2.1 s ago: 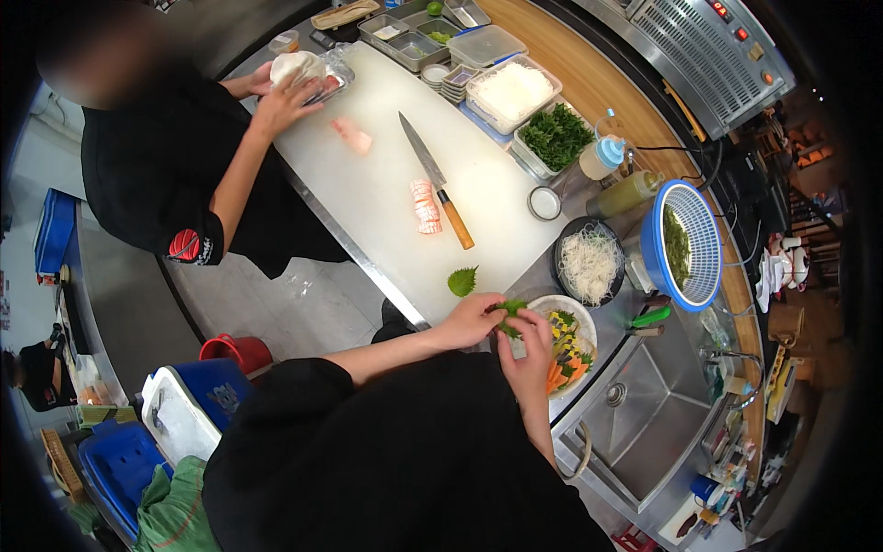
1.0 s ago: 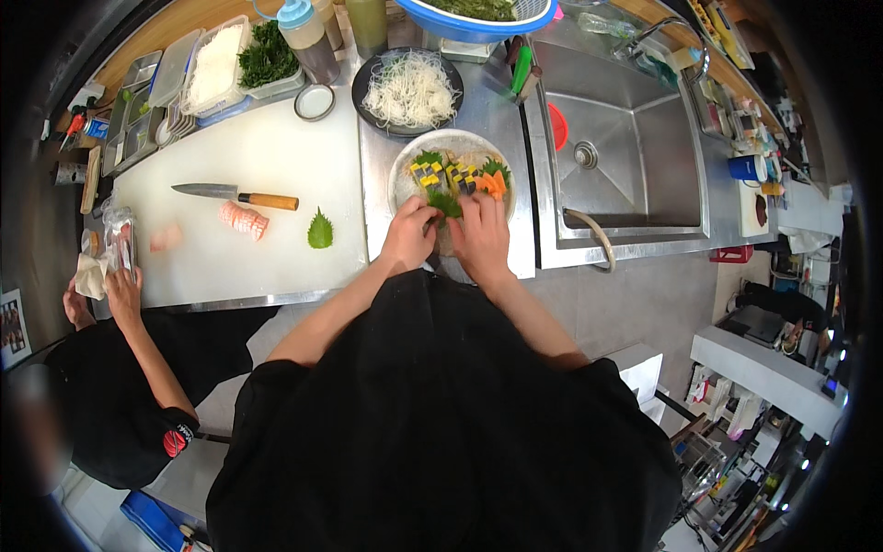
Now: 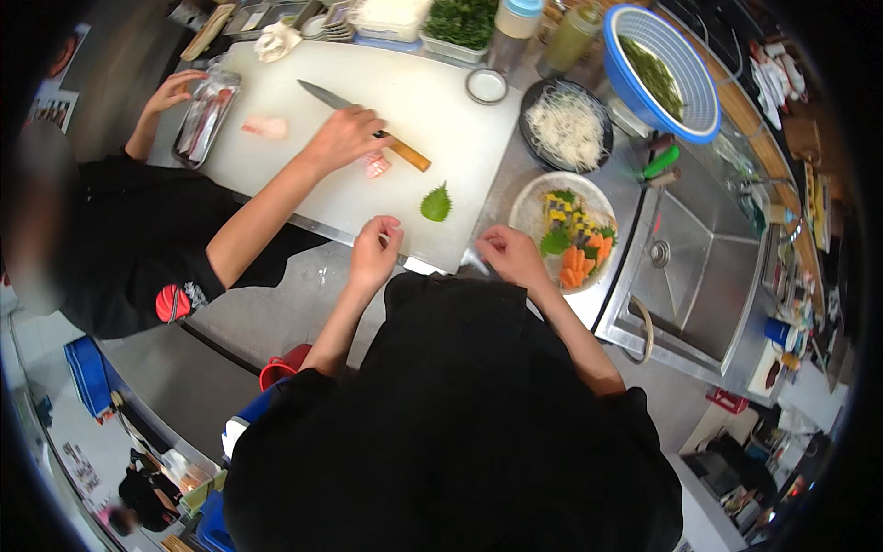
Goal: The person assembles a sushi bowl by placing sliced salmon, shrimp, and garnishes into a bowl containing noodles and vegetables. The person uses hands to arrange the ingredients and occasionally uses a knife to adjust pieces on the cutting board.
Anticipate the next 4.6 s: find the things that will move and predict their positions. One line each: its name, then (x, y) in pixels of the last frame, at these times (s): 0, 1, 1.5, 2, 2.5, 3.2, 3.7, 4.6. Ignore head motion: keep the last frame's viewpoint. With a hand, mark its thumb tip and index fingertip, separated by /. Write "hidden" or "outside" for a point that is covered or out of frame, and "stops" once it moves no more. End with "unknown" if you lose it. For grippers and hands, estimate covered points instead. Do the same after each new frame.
pink salmon slices: (377, 166) (370, 157) (378, 153) (406, 160) (416, 182) (423, 197) stops
left hand: (400, 236)/(396, 225) (388, 261)/(386, 250) (375, 253)/(372, 244) (381, 242)/(377, 226) (418, 199)/(425, 169) (420, 204)/(426, 182) (421, 204)/(427, 190) (429, 203)/(432, 189)
right hand: (479, 241)/(485, 240) (371, 171)/(394, 144) (381, 159)/(387, 149) (408, 168)/(413, 159) (425, 204)/(436, 173) (427, 215)/(439, 199) (426, 209)/(437, 197) (436, 212)/(441, 197)

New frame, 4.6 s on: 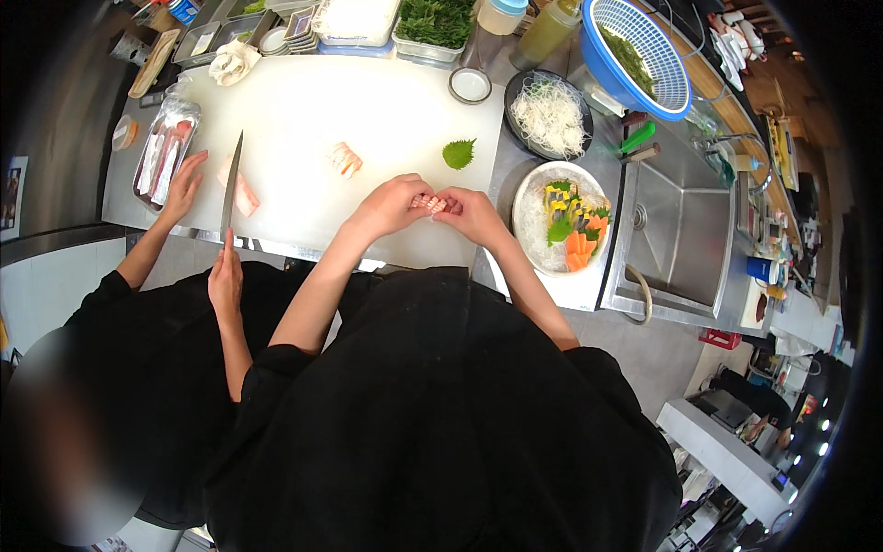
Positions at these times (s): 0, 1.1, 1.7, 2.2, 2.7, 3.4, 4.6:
pink salmon slices: (432, 204) (426, 205) (531, 253) (555, 233) (554, 233) (553, 233) (551, 226)
left hand: (428, 211)/(428, 197) (419, 219)/(418, 200) (516, 263)/(522, 244) (538, 238)/(540, 211) (531, 241)/(533, 204) (526, 233)/(523, 213) (528, 230)/(534, 215)
right hand: (434, 219)/(436, 203) (428, 216)/(428, 202) (522, 265)/(530, 249) (554, 241)/(568, 227) (548, 248)/(556, 244) (546, 246)/(553, 243) (546, 234)/(551, 228)

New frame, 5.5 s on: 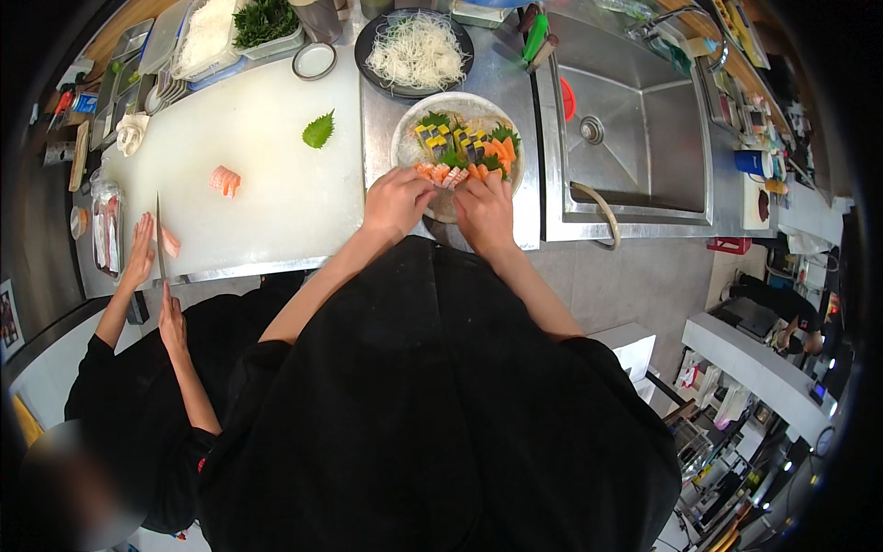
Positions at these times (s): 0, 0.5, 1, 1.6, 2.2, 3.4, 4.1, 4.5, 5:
green shiso leaf: (319, 131) (319, 131) (319, 131) (319, 131) (319, 131) (319, 131) (319, 131) (319, 131) (406, 187)
pinch of shredded white radish: hidden hidden hidden (432, 28) (480, 46) (456, 200) (456, 202) hidden hidden
left hand: (430, 194)/(428, 189) (389, 203)/(386, 194) (359, 240)/(356, 229) (421, 180)/(416, 172) (413, 191)/(403, 176) (438, 208)/(436, 198) (437, 215)/(442, 203) (335, 219)/(333, 213) (402, 191)/(382, 160)
right hand: (460, 201)/(460, 202) (466, 199)/(467, 197) (444, 40)/(446, 34) (438, 20)/(436, 21) (499, 53)/(501, 44) (479, 177)/(469, 166) (638, 179)/(640, 175) (349, 146)/(356, 157) (419, 190)/(429, 193)

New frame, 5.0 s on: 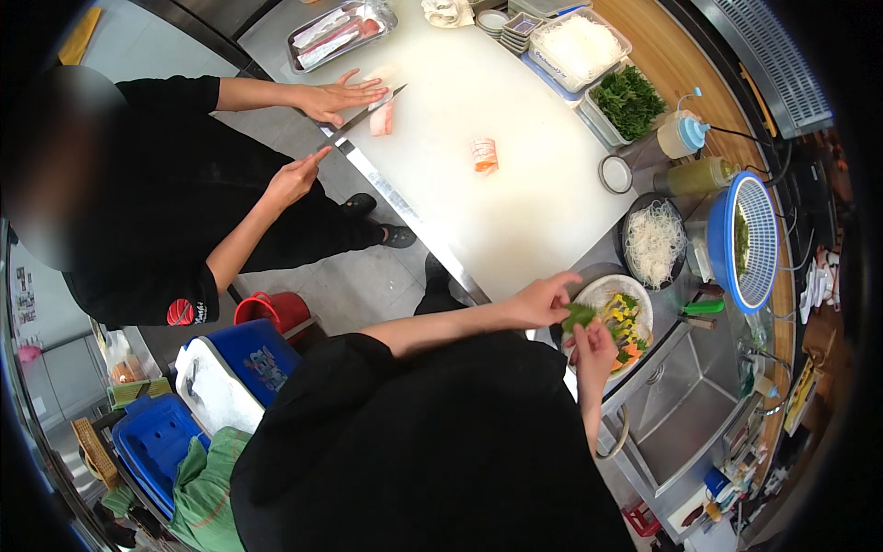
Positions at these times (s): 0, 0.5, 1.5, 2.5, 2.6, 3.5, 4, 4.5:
green shiso leaf: (578, 316) (566, 361) (592, 347) hidden hidden (588, 346) stops
pink salmon slices: (484, 156) (484, 156) (484, 156) (484, 156) (484, 156) (488, 166) (491, 178) (486, 182)
left hand: (566, 311)/(575, 278) (544, 359)/(553, 364) (569, 345)/(583, 344) (539, 315)/(544, 302) (508, 312)/(509, 297) (471, 164)/(498, 149) (481, 192)/(489, 178) (475, 193)/(482, 177)
right hand: (577, 324)/(580, 332) (557, 370)/(560, 371) (584, 353)/(591, 355) (565, 319)/(574, 309) (540, 295)/(547, 277) (479, 177)/(498, 164) (486, 196)/(495, 187) (490, 201)/(503, 192)

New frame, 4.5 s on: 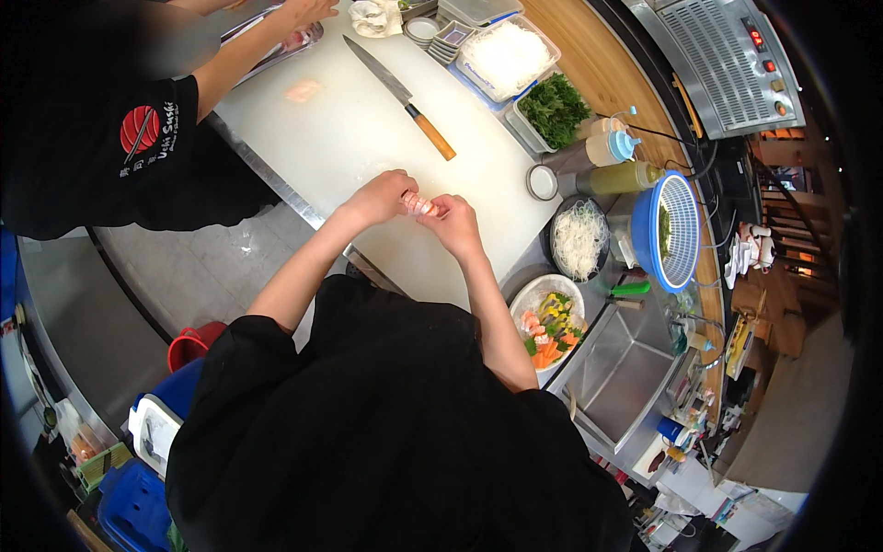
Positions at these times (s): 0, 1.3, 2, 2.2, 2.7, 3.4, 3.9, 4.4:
pink salmon slices: (419, 204) (438, 205) (438, 204) (439, 204) (434, 202) (430, 202) (430, 201) (422, 197)
left hand: (405, 213)/(412, 196) (434, 219)/(434, 199) (437, 217)/(441, 202) (435, 216)/(439, 201) (428, 213)/(436, 196) (423, 208)/(437, 192) (418, 208)/(427, 198) (408, 202)/(418, 191)
right hand: (422, 220)/(433, 209) (440, 218)/(442, 205) (443, 216)/(449, 203) (440, 218)/(445, 205) (439, 219)/(443, 203) (434, 214)/(438, 201) (427, 215)/(432, 203) (409, 207)/(419, 201)

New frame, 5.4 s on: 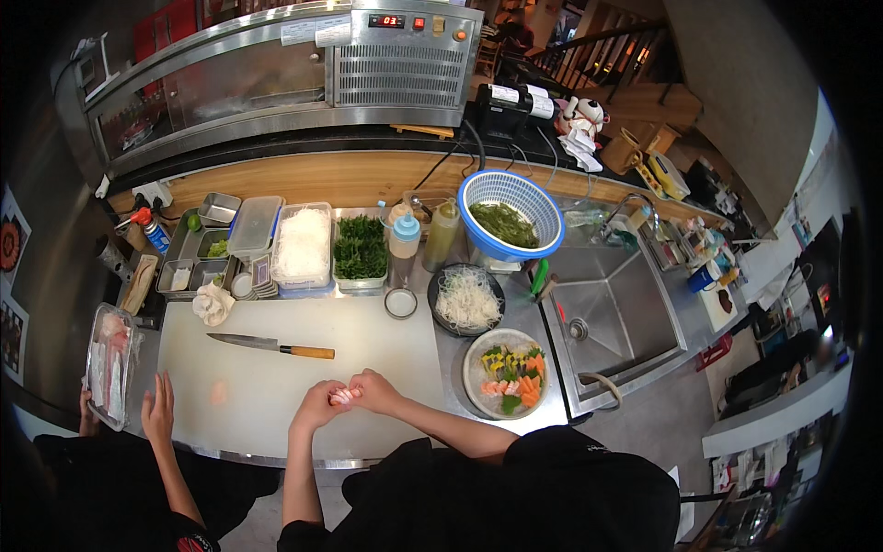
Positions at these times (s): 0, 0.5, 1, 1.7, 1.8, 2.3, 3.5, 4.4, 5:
pink salmon slices: (344, 396) (343, 396) (354, 400) (498, 413) stops
left hand: (348, 408)/(342, 393) (347, 412)/(344, 394) (354, 416)/(353, 399) (502, 422)/(499, 407) (498, 414)/(495, 401) (492, 408)/(480, 395) (491, 409)/(477, 396) (434, 413)/(423, 403) (413, 411)/(402, 404)
right hand: (346, 400)/(352, 392) (347, 403)/(351, 393) (359, 406)/(366, 400) (506, 416)/(509, 401) (505, 408)/(506, 393) (508, 404)/(512, 396) (514, 408)/(517, 403) (523, 405)/(528, 397) (482, 232)/(479, 214)

